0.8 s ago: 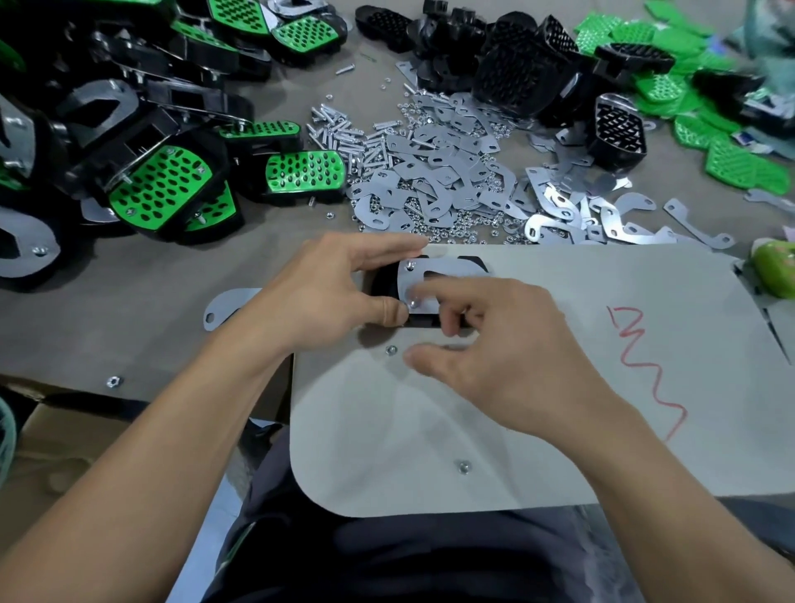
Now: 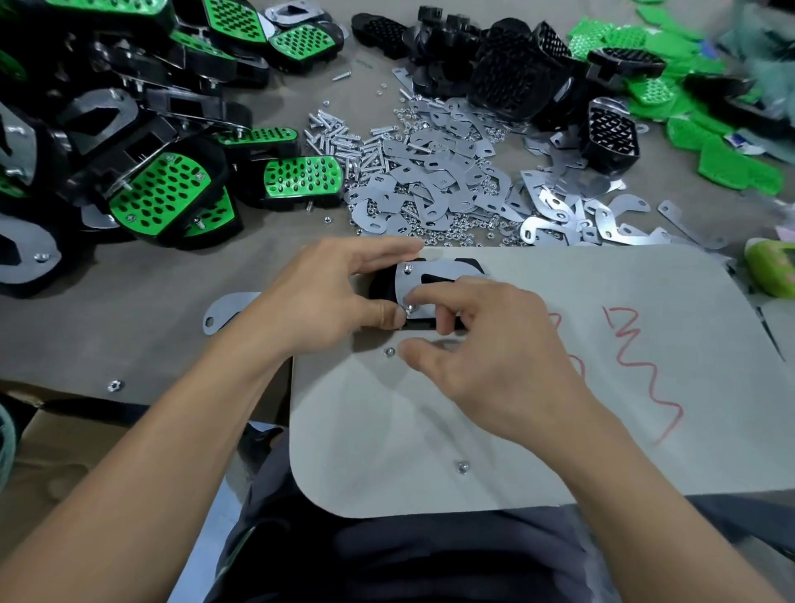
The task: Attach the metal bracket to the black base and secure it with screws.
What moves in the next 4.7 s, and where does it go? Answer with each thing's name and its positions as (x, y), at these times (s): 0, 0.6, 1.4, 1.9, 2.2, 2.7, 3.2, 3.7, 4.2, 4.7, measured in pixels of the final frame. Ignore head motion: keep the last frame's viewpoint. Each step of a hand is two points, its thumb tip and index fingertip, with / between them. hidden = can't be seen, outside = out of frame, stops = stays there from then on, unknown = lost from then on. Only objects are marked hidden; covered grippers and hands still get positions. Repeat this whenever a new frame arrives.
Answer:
black base with metal bracket: (427, 292) (420, 293) (432, 296) (435, 298) (437, 300) (438, 303) (440, 303) (441, 297) stops
right hand: (395, 341)/(401, 315) (441, 289)/(409, 284) (481, 284)/(451, 283) (520, 330)/(497, 333) (514, 336)/(479, 293) (492, 331)/(482, 300) (494, 324)/(482, 290) (496, 321)/(482, 329) (451, 321)/(414, 306) (446, 331)/(409, 298)

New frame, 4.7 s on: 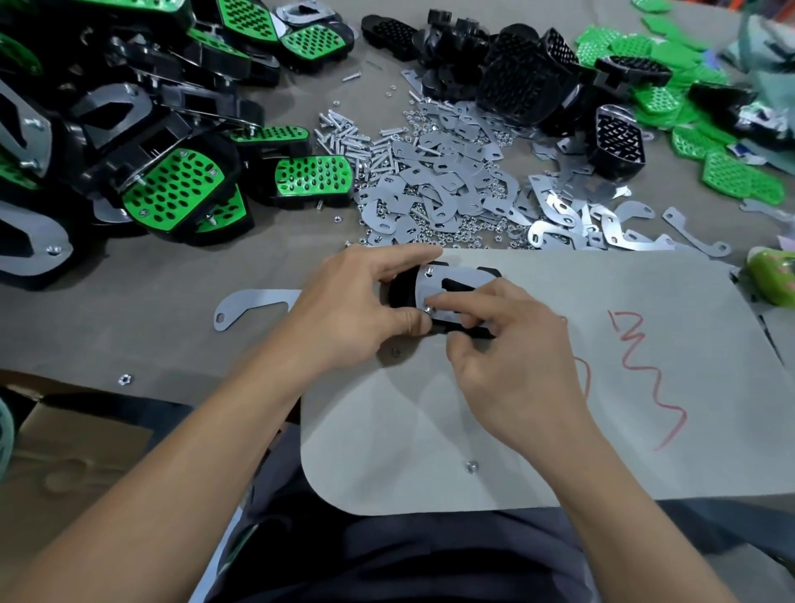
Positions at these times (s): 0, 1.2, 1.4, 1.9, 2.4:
black base with metal bracket: (445, 296) (449, 294) (440, 293) (449, 295) (291, 149)
left hand: (422, 328)/(437, 249) (429, 323)/(437, 244) (433, 319)/(436, 243) (432, 317)/(434, 232) (277, 162)/(261, 65)
right hand: (455, 332)/(419, 298) (441, 334)/(416, 297) (457, 296)/(438, 291) (442, 326)/(456, 239) (327, 177)/(301, 117)

